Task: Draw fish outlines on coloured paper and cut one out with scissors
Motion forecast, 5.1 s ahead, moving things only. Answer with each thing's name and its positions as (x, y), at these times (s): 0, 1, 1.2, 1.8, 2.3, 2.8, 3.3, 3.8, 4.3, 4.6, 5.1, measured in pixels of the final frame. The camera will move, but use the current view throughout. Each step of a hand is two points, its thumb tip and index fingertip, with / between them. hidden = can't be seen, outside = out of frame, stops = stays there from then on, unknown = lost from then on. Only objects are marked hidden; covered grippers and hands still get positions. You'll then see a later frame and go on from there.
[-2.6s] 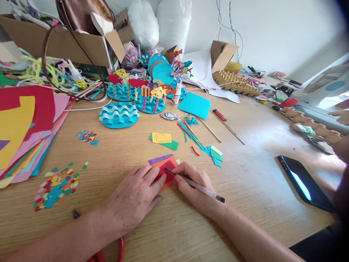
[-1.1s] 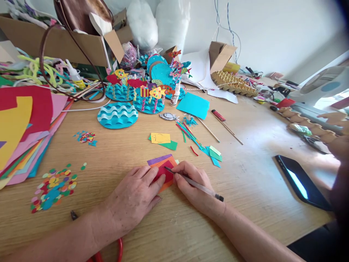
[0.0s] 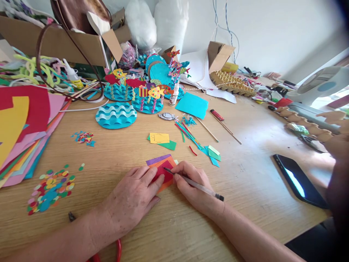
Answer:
clear ballpoint pen: (194, 184) (204, 188) (202, 195) (200, 199) (199, 199) (199, 200) (200, 199) (202, 198) (203, 198) (205, 199) (201, 199)
left hand: (157, 193)/(164, 178) (150, 193)/(161, 187) stops
right hand: (177, 176)/(173, 176) (182, 185)/(180, 184) (180, 188)/(176, 188) (179, 190)/(173, 191) (178, 190)/(174, 191) (179, 190)/(175, 191) (180, 187)/(176, 189) (181, 186)/(177, 187) (182, 186)/(178, 187) (182, 188)/(179, 189) (179, 190)/(175, 191)

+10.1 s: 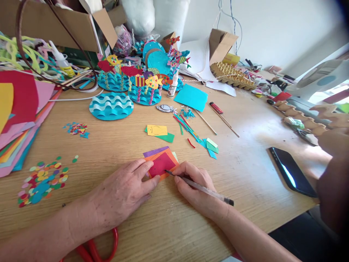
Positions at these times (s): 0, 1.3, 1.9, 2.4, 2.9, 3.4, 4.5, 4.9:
clear ballpoint pen: (199, 186) (201, 187) (201, 186) (205, 183) (197, 173) (185, 165) (184, 170) (183, 169)
small orange-topped paper stack: (167, 154) (167, 154) (167, 154) (167, 154) (166, 175) (164, 178) (168, 179) (168, 179)
left hand: (149, 187)/(160, 177) (150, 187)/(159, 178) (150, 186)/(159, 178) (149, 186)/(158, 179) (144, 182)/(157, 169) (154, 179)/(157, 158) (151, 167)/(161, 155) (152, 168)/(166, 155)
right hand: (178, 177)/(175, 179) (180, 177)/(177, 179) (179, 177)/(176, 179) (183, 170)/(179, 171) (178, 166)/(177, 156) (173, 163)/(170, 151) (173, 164)/(170, 156) (174, 162)/(170, 156)

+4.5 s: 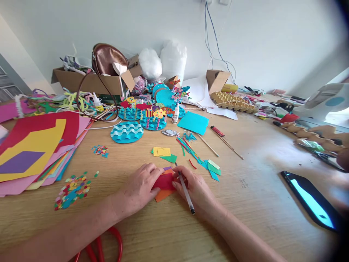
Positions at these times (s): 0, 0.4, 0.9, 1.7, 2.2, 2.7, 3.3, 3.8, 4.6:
clear ballpoint pen: (185, 189) (185, 188) (190, 186) (195, 185) (198, 185) (202, 197) (182, 194) (180, 196) (179, 197)
small red paper piece: (164, 181) (164, 181) (165, 175) (162, 150) stops
small orange-topped paper stack: (162, 194) (162, 194) (162, 194) (162, 194) (168, 182) (163, 182) (159, 182) stops
left hand: (156, 185)/(165, 174) (156, 186)/(169, 174) (154, 170)/(164, 168) (155, 147)/(160, 145) (149, 187)/(157, 194) unknown
right hand: (175, 183)/(172, 175) (176, 182)/(172, 175) (180, 176)/(176, 171) (184, 173)/(179, 168) (183, 173)/(179, 170) (182, 188)/(178, 186) (169, 186)/(165, 187) (166, 189)/(161, 189) (165, 188)/(161, 188)

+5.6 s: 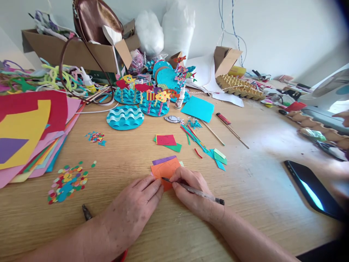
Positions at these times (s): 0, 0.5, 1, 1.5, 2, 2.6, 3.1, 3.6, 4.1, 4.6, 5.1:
right hand: (177, 184)/(173, 187) (172, 179)/(168, 179) (173, 180)/(169, 181) (177, 184)/(174, 186) (172, 178)/(168, 178) (175, 181)/(172, 183) (178, 183)/(174, 185) (176, 180)/(172, 182) (170, 183)/(166, 183) (173, 181)/(169, 183) (171, 181)/(169, 184)

